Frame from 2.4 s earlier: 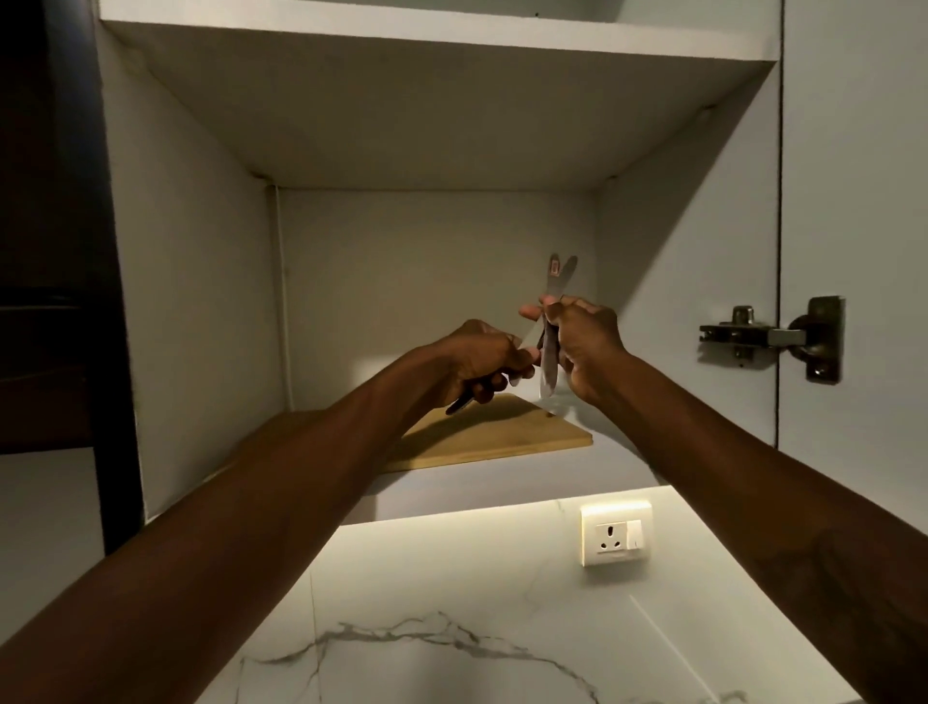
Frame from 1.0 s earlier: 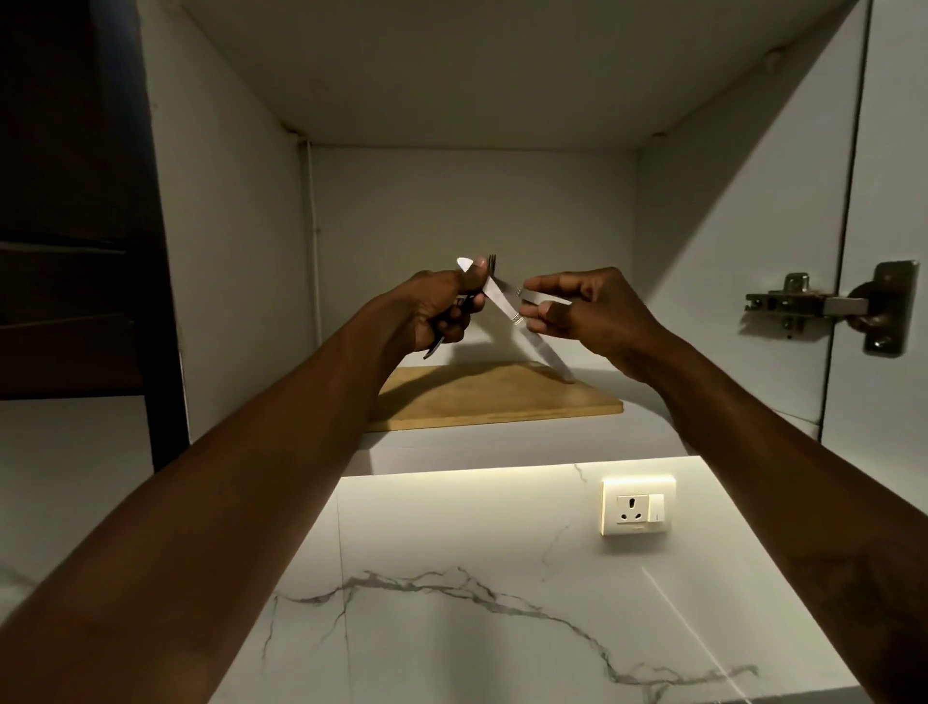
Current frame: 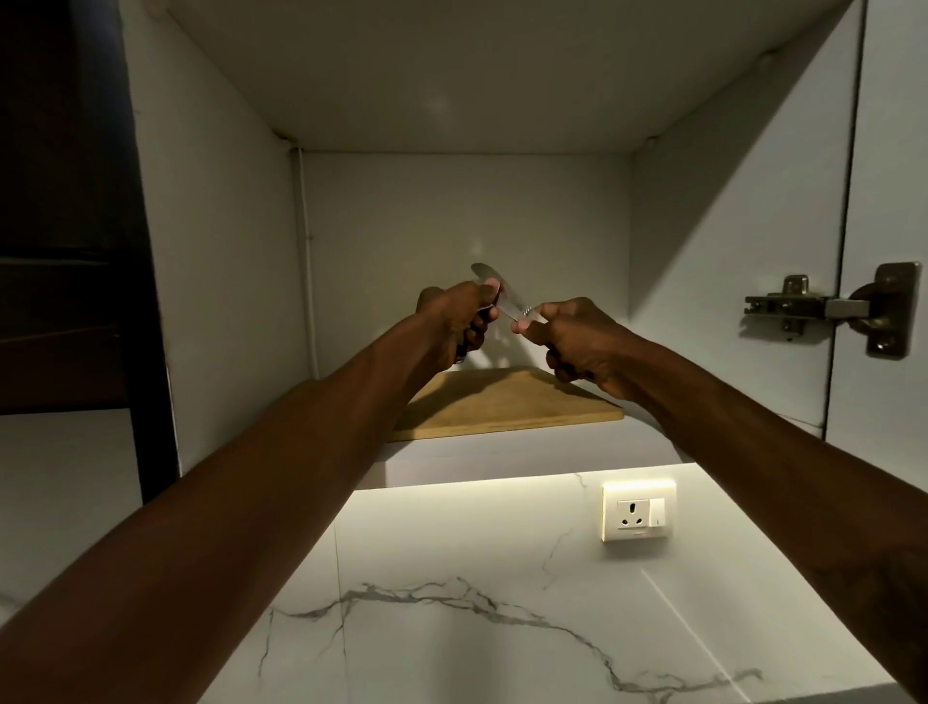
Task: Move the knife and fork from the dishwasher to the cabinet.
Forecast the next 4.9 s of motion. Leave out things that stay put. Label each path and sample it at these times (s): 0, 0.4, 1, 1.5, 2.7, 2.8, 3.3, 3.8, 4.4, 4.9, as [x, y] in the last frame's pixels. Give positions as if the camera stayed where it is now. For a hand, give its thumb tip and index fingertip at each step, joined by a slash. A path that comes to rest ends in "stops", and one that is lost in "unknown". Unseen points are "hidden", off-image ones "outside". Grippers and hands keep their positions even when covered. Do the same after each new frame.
silver table knife: [522, 315] [524, 315] [536, 306] [617, 353] [619, 371] [621, 370] [654, 383] stops
silver fork: [478, 319] [476, 321] [480, 322] [482, 343] [535, 353] [531, 349] [549, 341] [590, 342] [620, 382] [617, 384]
left hand: [493, 288]/[495, 306] [494, 272]/[502, 295] [496, 267]/[511, 297] [477, 329]/[493, 331] [529, 347]/[541, 358] [546, 339]/[537, 344] [550, 327]/[550, 327] [559, 351]/[566, 354] [576, 354]/[556, 353] [579, 355]/[562, 354]
right hand: [518, 324]/[517, 335] [528, 318]/[513, 336] [529, 312]/[527, 291] [606, 345]/[634, 347] [630, 370]/[639, 342] [636, 369]/[643, 344] [583, 317]/[596, 338] [590, 355]/[601, 350] [603, 381]/[633, 359] [620, 340]/[636, 326]

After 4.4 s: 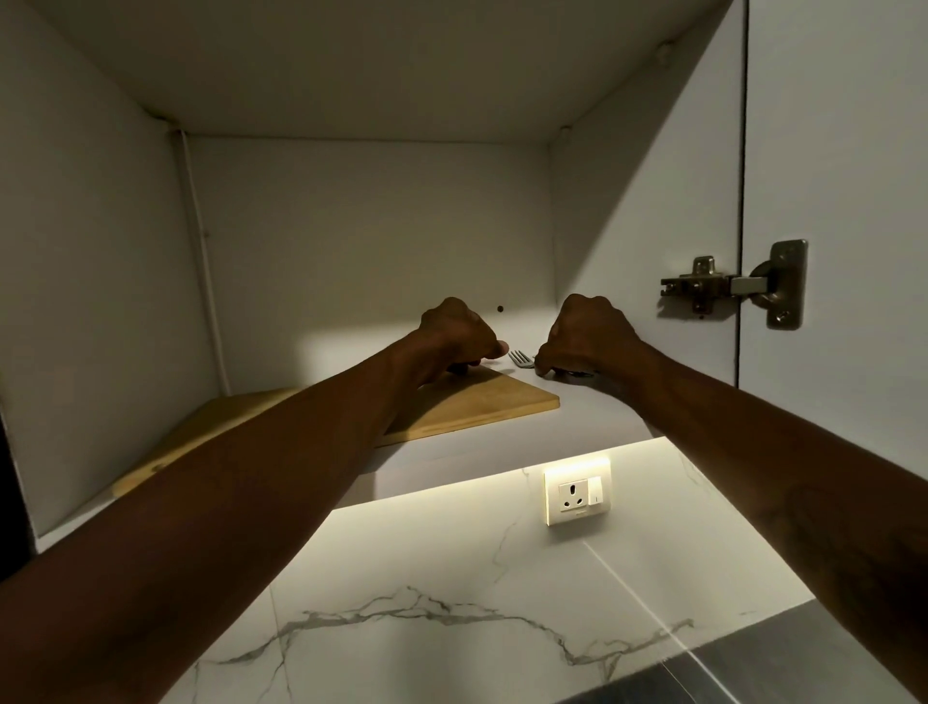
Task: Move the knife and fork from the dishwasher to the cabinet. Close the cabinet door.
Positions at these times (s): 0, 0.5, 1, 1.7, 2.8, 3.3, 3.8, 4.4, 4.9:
left hand: [509, 345]/[489, 346] [513, 346]/[496, 346] [514, 352]/[499, 351] [513, 354]/[499, 355] [552, 365]/[516, 337] [641, 455]/[568, 377] outside/[782, 464] unknown
right hand: [537, 371]/[563, 346] [550, 328]/[564, 313] [546, 343]/[546, 317] [554, 340]/[551, 321] [600, 348]/[599, 344] [686, 421]/[681, 388] outside unknown

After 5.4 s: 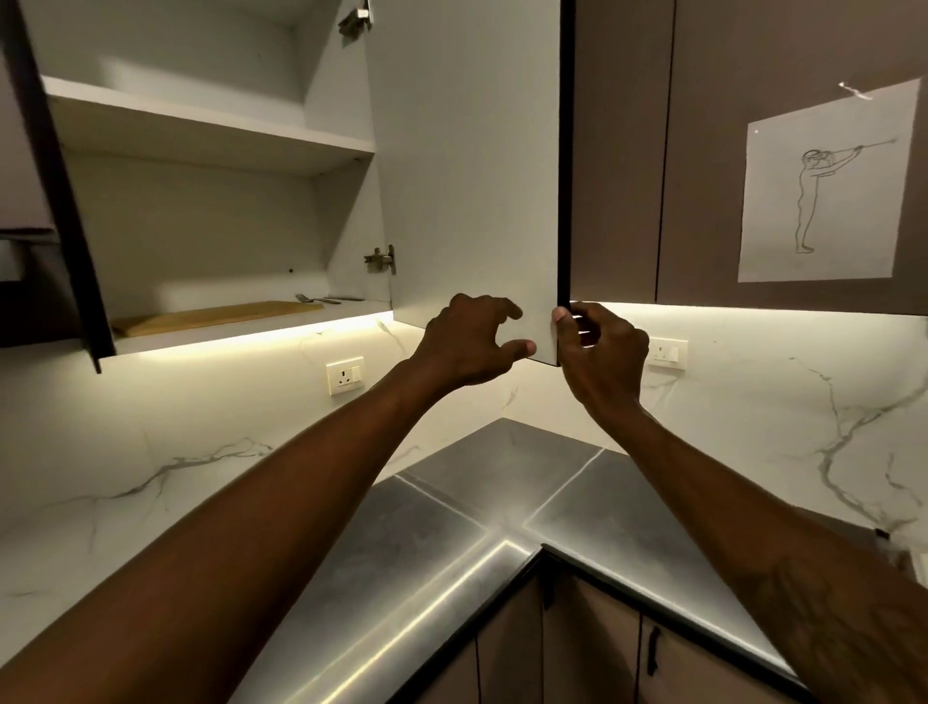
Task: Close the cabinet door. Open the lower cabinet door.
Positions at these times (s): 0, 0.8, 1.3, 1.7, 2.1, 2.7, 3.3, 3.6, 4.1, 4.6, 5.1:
tall brown cabinet door with white inside: [471, 160] [196, 173] [169, 199] [173, 200] [186, 206] [189, 212] [212, 315] [212, 315] hidden hidden hidden
left hand: [537, 342]/[517, 309] [226, 382]/[211, 293] [120, 377]/[130, 320] [114, 373]/[110, 313] [109, 374]/[100, 310] [159, 400]/[126, 337] [422, 544]/[414, 463] [570, 622]/[560, 541] [650, 652]/[628, 599] [646, 679]/[645, 675] outside/[635, 678]
right hand: [565, 305]/[569, 305] [215, 348]/[228, 342] [126, 359]/[133, 342] [109, 372]/[112, 348] [101, 375]/[104, 344] [151, 389]/[171, 352] [434, 530]/[458, 486] [586, 608]/[605, 566] [677, 663]/[691, 638] [646, 649]/[658, 657] [637, 680]/[644, 688]

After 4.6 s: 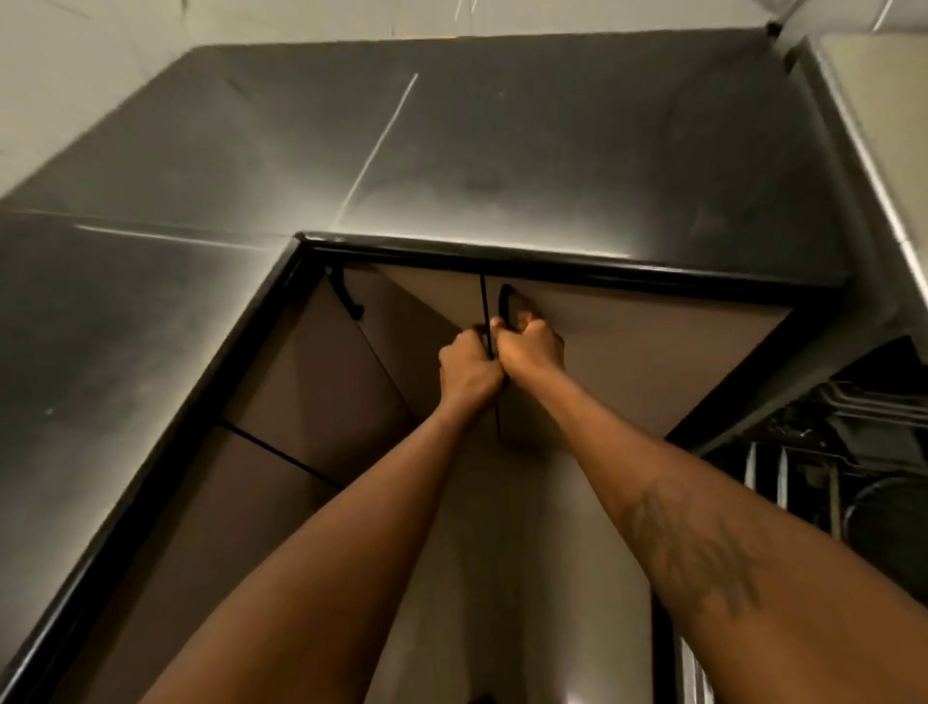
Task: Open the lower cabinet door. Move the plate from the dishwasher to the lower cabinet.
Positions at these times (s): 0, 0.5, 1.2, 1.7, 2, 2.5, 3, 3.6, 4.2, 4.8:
brown cabinet door with black handle: [616, 363] [613, 364] [661, 417] [728, 444] [761, 467] [779, 475] [796, 512] stops
tan speckled plate: [835, 501] [835, 501] [835, 501] [835, 501] [835, 501] [835, 501] [835, 501] [860, 535] outside outside
dark gray speckled plate: [890, 530] [890, 530] [890, 530] [890, 530] [890, 530] [890, 530] [890, 530] [919, 543] outside outside
left hand: [505, 355]/[502, 350] [508, 389]/[489, 356] [613, 542]/[580, 529] [792, 639]/[776, 653] [852, 650]/[837, 673] [854, 675]/[813, 658] outside/[899, 573] [880, 560]/[890, 572] outside [920, 601]/[855, 574]
right hand: [498, 318]/[514, 317] [493, 364]/[503, 364] [611, 538]/[609, 521] [793, 625]/[771, 597] [872, 650]/[843, 621] [906, 664]/[869, 627] outside outside outside outside

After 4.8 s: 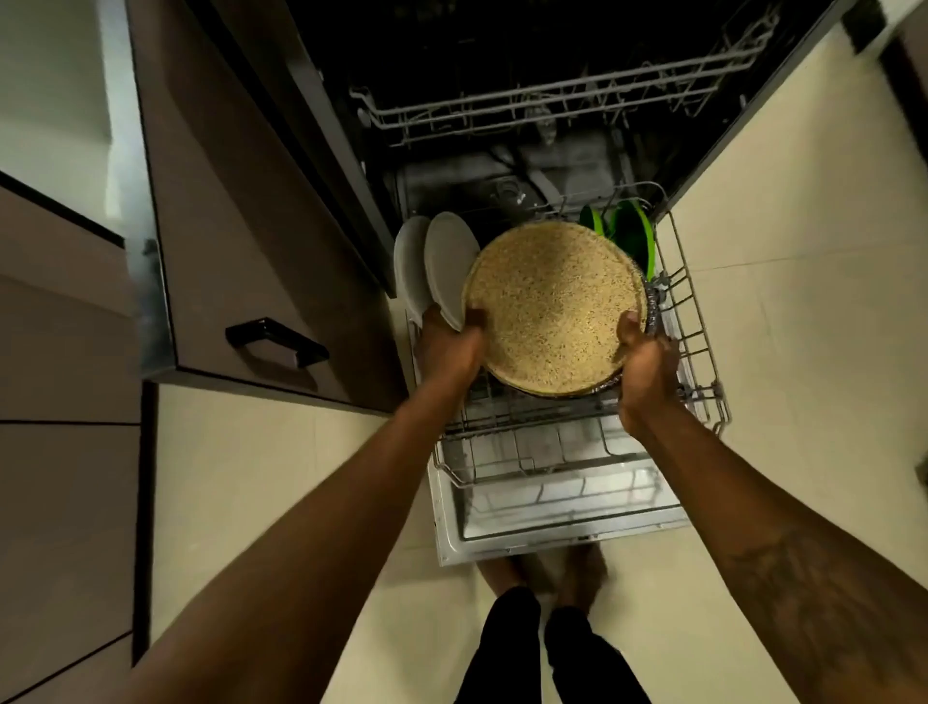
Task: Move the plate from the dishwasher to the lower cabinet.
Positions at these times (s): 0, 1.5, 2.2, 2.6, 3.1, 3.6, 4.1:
tan speckled plate: [554, 308] [221, 492] [163, 275] [170, 144] [67, 46] [132, 107] [128, 91]
dark gray speckled plate: [651, 309] hidden hidden [223, 210] [222, 48] [185, 100] [206, 83]
left hand: [478, 302]/[452, 302] [114, 494]/[153, 488] [53, 269]/[87, 278] [79, 156]/[100, 165] outside [168, 144]/[172, 120] [173, 130]/[155, 104]
right hand: [620, 313]/[618, 323] [246, 489]/[249, 512] [187, 234]/[183, 258] [215, 116]/[206, 134] [205, 54]/[216, 33] [191, 122]/[169, 105] [184, 131]/[199, 116]

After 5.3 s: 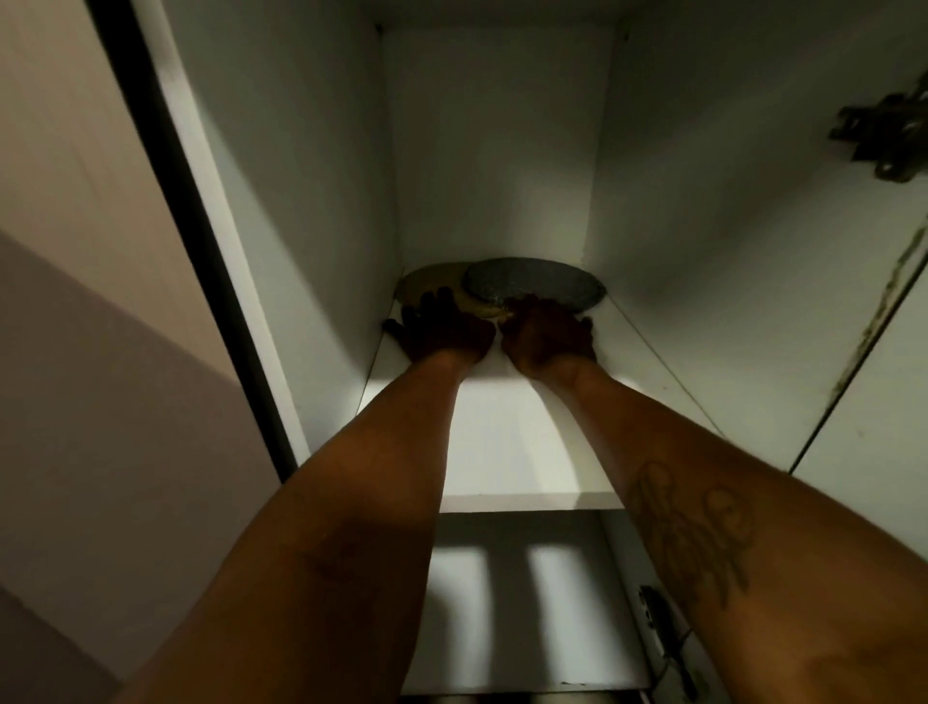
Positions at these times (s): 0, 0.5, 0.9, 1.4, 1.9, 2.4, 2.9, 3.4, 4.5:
left hand: [487, 320]/[444, 286] [482, 338]/[437, 302] [500, 430]/[454, 391] outside/[486, 629] unknown
right hand: [503, 321]/[511, 296] [499, 321]/[499, 316] [517, 414]/[512, 410] outside/[642, 692] unknown

